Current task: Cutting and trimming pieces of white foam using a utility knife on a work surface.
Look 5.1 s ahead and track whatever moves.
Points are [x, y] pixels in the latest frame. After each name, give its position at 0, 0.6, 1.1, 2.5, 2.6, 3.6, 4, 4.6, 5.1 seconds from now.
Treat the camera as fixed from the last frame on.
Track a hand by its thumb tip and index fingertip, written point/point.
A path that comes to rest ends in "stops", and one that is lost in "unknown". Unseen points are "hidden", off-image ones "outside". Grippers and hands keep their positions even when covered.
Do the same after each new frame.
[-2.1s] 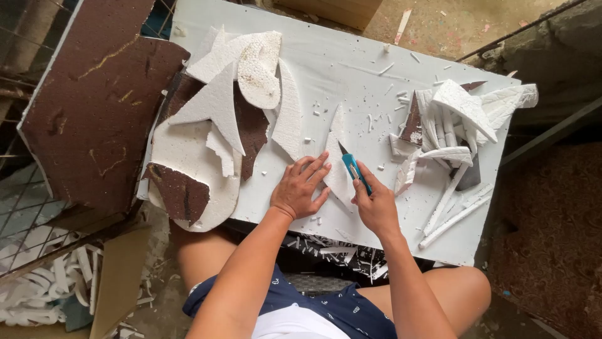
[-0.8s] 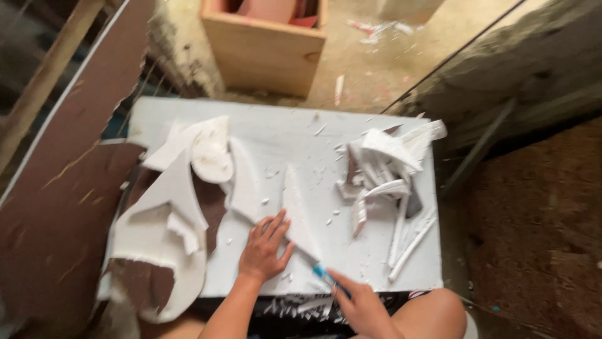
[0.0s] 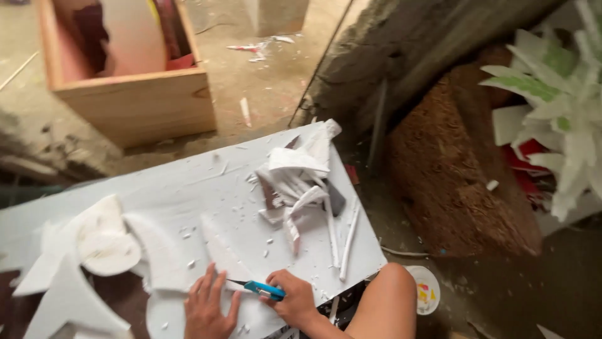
blue utility knife: [261, 289] [308, 268] [336, 261] [298, 243] [296, 237] [281, 257] [276, 258] stops
leaf-shaped white foam piece: [226, 256] [262, 253] [279, 259] [269, 273] [266, 271] stops
left hand: [237, 291]/[224, 272] [259, 292]/[249, 267] [263, 290]/[256, 276] [261, 287]/[256, 265] stops
right hand: [258, 297]/[270, 291] [299, 279]/[301, 271] [319, 279]/[331, 278] [284, 255]/[285, 255] [279, 249]/[281, 249] [284, 269]/[283, 250] [282, 269]/[279, 251] [279, 267]/[277, 249] [278, 272]/[277, 253]

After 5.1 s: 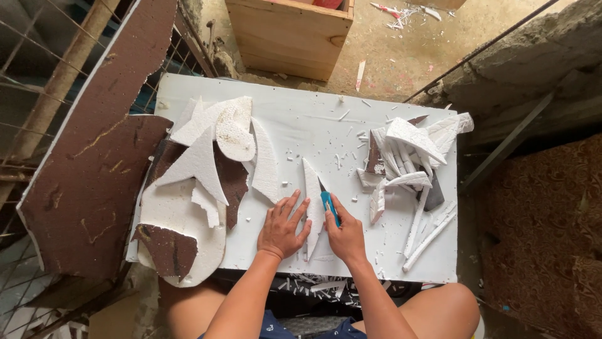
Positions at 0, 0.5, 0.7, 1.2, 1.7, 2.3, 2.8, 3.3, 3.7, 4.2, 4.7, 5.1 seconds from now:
blue utility knife: [328, 202] [330, 216] [330, 215] [339, 217] [315, 178] [315, 179] [315, 179] [313, 182] [312, 181] [317, 188] [359, 232] [486, 19]
right hand: [329, 213]/[331, 195] [331, 226]/[333, 207] [331, 225]/[332, 206] [334, 228]/[337, 216] [315, 192]/[317, 184] [314, 194]/[318, 188] [314, 194]/[318, 188] [312, 194]/[316, 188] [311, 196]/[316, 191] [316, 205]/[319, 199] [351, 241]/[352, 243] [491, 17]/outside

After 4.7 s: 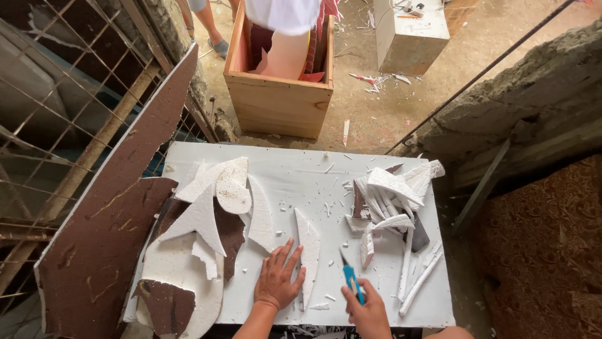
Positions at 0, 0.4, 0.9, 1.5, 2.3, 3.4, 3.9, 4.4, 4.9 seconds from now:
blue utility knife: [351, 278] [425, 94] [326, 244] [322, 255] [321, 267] [321, 279] [323, 288] [322, 299] [343, 302]
right hand: [344, 287]/[345, 290] [428, 93]/[436, 79] [323, 255]/[327, 236] [320, 265]/[323, 247] [320, 279]/[322, 259] [321, 294]/[322, 273] [322, 300]/[323, 279] [323, 312]/[323, 289] [336, 317]/[341, 323]

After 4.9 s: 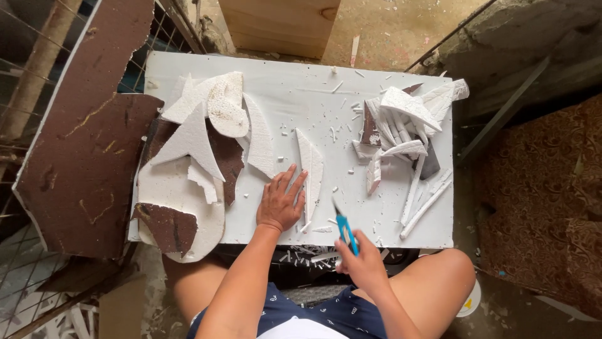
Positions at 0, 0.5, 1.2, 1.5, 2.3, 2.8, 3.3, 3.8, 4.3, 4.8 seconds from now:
blue utility knife: [344, 227] [324, 210] [347, 209] [329, 207] [385, 195] [347, 142] [347, 209] [333, 177] [325, 167] [332, 163]
leaf-shaped white foam piece: [311, 175] [311, 176] [310, 177] [311, 175] [327, 182] [318, 184] [310, 171] [314, 173] [311, 172] [309, 174]
right hand: [337, 241]/[341, 246] [308, 219]/[316, 225] [328, 221]/[336, 226] [312, 218]/[320, 222] [366, 206]/[372, 198] [351, 154]/[351, 143] [329, 215]/[336, 220] [312, 191]/[325, 186] [322, 190]/[327, 177] [322, 176]/[328, 173]

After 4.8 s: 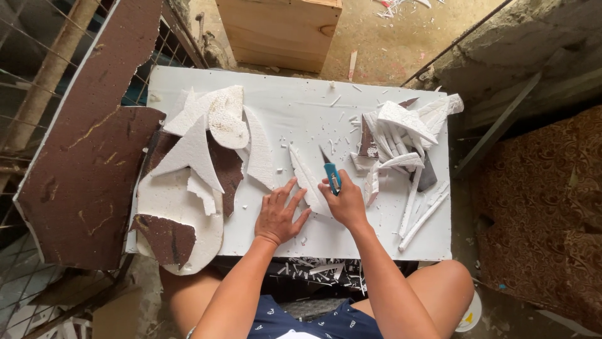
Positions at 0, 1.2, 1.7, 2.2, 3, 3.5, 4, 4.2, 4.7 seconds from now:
blue utility knife: [332, 174] [304, 188] stops
left hand: [309, 210]/[305, 190] [303, 205]/[296, 181] [304, 205]/[295, 180] [303, 205]/[296, 180] [302, 205]/[299, 179] [302, 205]/[302, 180] [302, 205]/[302, 180] [303, 205]/[303, 180] [304, 205]/[297, 179]
right hand: [322, 187]/[329, 184] [307, 210]/[305, 183] [306, 211]/[304, 184] [308, 215]/[306, 186] [309, 205]/[309, 184] stops

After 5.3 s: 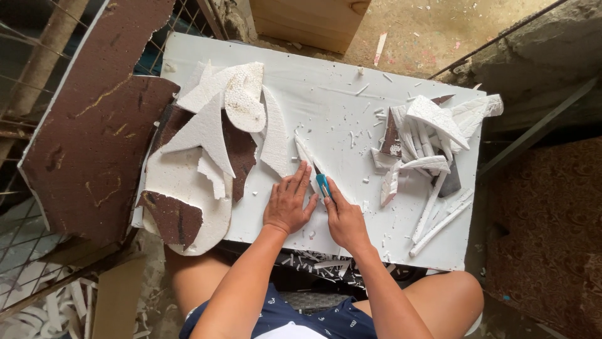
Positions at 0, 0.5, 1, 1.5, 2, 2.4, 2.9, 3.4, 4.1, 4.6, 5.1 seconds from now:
blue utility knife: [323, 184] [326, 188] [319, 180] [318, 179] [320, 185] [324, 181] [323, 181] [334, 182] [353, 175] [332, 188] [325, 191]
right hand: [327, 199]/[327, 178] [332, 203]/[329, 182] [320, 204]/[322, 176] [319, 204]/[322, 175] [324, 210]/[324, 181] [328, 200]/[328, 174] [326, 198]/[325, 174] [336, 201]/[338, 177] [346, 189]/[357, 169] [331, 211]/[336, 183] [326, 215]/[329, 184]

